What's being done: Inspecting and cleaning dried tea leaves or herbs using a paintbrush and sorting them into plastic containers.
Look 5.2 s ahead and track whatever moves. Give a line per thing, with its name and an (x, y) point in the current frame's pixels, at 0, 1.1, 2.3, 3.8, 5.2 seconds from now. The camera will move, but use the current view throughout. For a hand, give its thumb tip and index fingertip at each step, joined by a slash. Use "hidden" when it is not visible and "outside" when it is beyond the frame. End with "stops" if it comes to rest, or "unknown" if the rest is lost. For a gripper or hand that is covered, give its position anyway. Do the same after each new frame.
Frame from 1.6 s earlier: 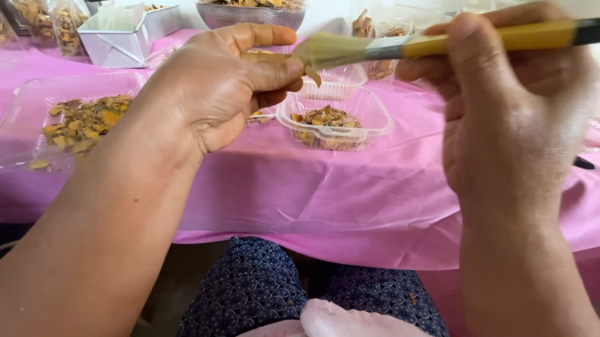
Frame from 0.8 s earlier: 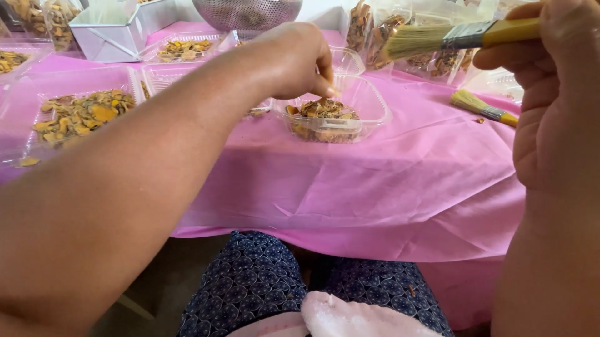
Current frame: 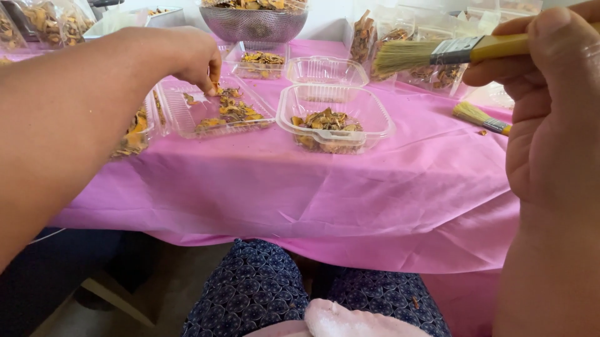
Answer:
yellow-handled paintbrush: (502, 47) (473, 49) (528, 41) (517, 48) (448, 32)
reddish dried herb slice: (218, 91) (326, 90) hidden hidden hidden
brown dried herb slices: hidden hidden hidden (220, 70) (282, 67)
left hand: (209, 97)/(209, 87) (320, 101)/(320, 96) (315, 83)/(330, 86) (226, 84)/(219, 82) (282, 67)/(286, 67)
right hand: (545, 24)/(534, 33) (510, 20)/(516, 40) (596, 3)/(538, 27) (575, 13)/(536, 34) (438, 8)/(457, 13)

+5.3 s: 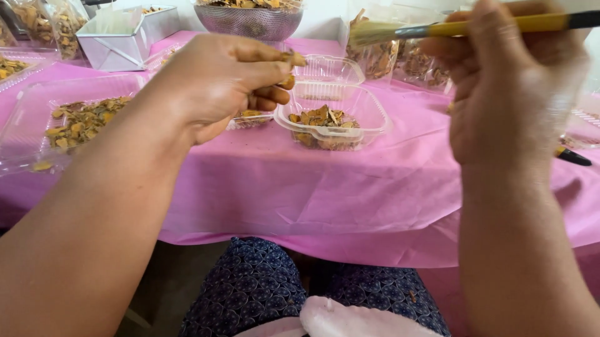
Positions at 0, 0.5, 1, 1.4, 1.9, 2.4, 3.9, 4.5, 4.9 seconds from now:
yellow-handled paintbrush: (469, 27) (504, 37) (502, 40) (498, 41) (494, 44) (369, 13) (418, 21) (480, 23) (477, 22)
brown dried herb slices: (291, 67) (331, 81) hidden hidden hidden hidden hidden hidden hidden
orange dried herb slice: hidden hidden hidden (250, 110) (245, 95) (246, 53) (258, 33) (324, 92) hidden
left hand: (291, 71)/(297, 69) (330, 91)/(329, 88) (232, 104)/(241, 92) (243, 111)/(245, 107) (239, 107)/(239, 106) (256, 65)/(247, 58) (272, 40)/(266, 34) (316, 88)/(334, 91) (306, 65)/(314, 77)
right hand: (481, 1)/(513, 2) (545, 15)/(530, 19) (542, 16)/(532, 24) (539, 22)/(534, 27) (533, 26)/(525, 35) outside/(377, 12) outside/(427, 7) (506, 3)/(488, 14) (505, 2)/(488, 13)

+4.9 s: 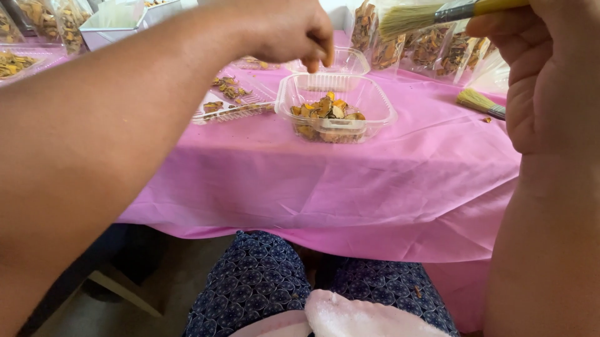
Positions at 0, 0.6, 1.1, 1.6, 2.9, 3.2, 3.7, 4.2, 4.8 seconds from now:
yellow-handled paintbrush: (499, 5) (490, 5) (495, 4) (497, 4) (490, 16) (487, 19) (462, 5) (470, 7) (514, 30)
tan dried herb slices: hidden hidden hidden (210, 74) (208, 92) (218, 64) (299, 69) (303, 72) (343, 87)
left hand: (311, 56)/(320, 69) (210, 96)/(215, 76) (212, 95)/(208, 89) (201, 80)/(214, 61) (209, 97)/(201, 96) (209, 72)/(205, 77) (298, 79)/(304, 81) (301, 83)/(308, 80) (341, 97)/(326, 97)
right hand: outside outside outside outside outside outside/(501, 2) outside outside (545, 8)/(515, 23)

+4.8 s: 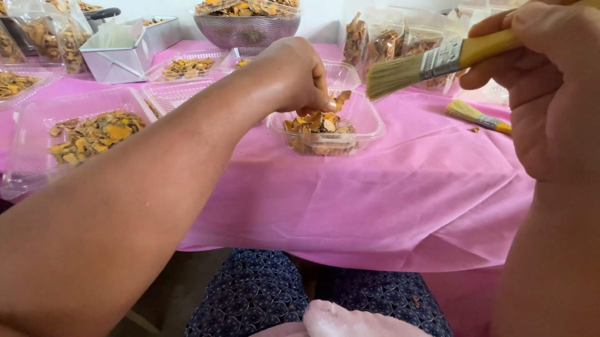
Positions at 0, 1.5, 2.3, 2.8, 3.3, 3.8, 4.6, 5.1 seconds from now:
yellow-handled paintbrush: (497, 45) (487, 45) (462, 50) (411, 44) (449, 46) (496, 37) (500, 38) (511, 37)
clear clamshell container with herbs: (330, 117) (330, 117) (330, 117) (330, 117) (330, 117) (330, 117) (328, 116) (293, 101)
round yellow dried herb slice: hidden hidden (222, 71) (276, 70) (296, 72) (320, 107) hidden hidden
left hand: (335, 110)/(320, 110) (212, 110)/(212, 114) (228, 70)/(222, 64) (274, 69)/(277, 68) (300, 70)/(300, 71) (283, 78)/(328, 100) (287, 142)/(319, 138) (235, 100)/(264, 100)
right hand: (524, 25)/(497, 38) (517, 25)/(492, 37) (484, 26)/(473, 38) (403, 34)/(403, 44) (463, 26)/(444, 41) (523, 22)/(497, 27) (526, 15)/(502, 27) (539, 13)/(515, 25)

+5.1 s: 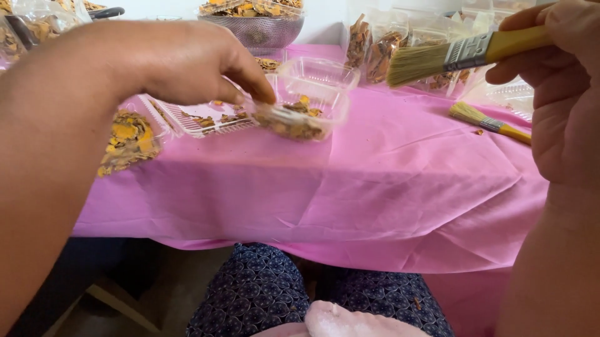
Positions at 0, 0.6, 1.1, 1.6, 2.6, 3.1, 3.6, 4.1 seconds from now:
yellow-handled paintbrush: (523, 40) (525, 41) (517, 42) (510, 45) (459, 61) (381, 23) (358, 26) (359, 25)
clear clamshell container with herbs: (302, 103) (333, 117) stops
small yellow-brown dried herb slice: hidden hidden hidden (224, 116) (221, 58) (272, 56) (283, 67) (282, 72)
left hand: (241, 102)/(271, 101) (237, 90)/(263, 80) (220, 116)/(229, 116) (208, 124)/(227, 115) (218, 74)/(217, 73) (269, 66)/(274, 61) (275, 65)/(283, 66) (280, 77)/(285, 77)
right hand: (553, 17)/(527, 28) (554, 18)/(528, 27) (546, 23)/(523, 31) (540, 25)/(520, 33) (471, 39)/(471, 45) (378, 11)/(382, 14) (354, 18)/(344, 24) (355, 14)/(348, 24)

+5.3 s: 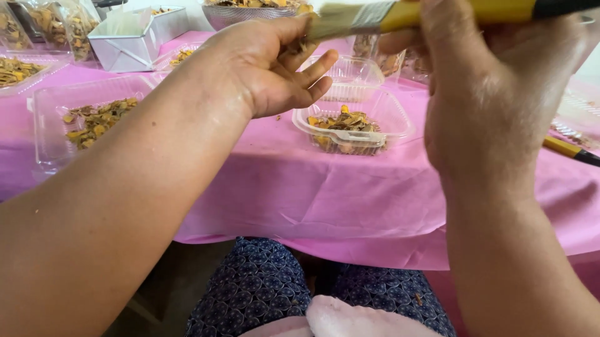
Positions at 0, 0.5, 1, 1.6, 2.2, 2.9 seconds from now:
yellow-handled paintbrush: (441, 12) (546, 13) (559, 18) (556, 16) (539, 19) (475, 36)
small yellow-brown dried herb slice: (306, 15) (369, 69) hidden hidden hidden hidden
left hand: (315, 20)/(312, 22) (357, 76)/(357, 79) (266, 53)/(310, 83) (227, 118)/(235, 119) (226, 122)/(250, 123) (273, 74)/(274, 54)
right hand: outside/(417, 19) outside/(551, 16) outside/(566, 20) outside/(559, 7) (575, 1)/(544, 6) (499, 8)/(487, 16)

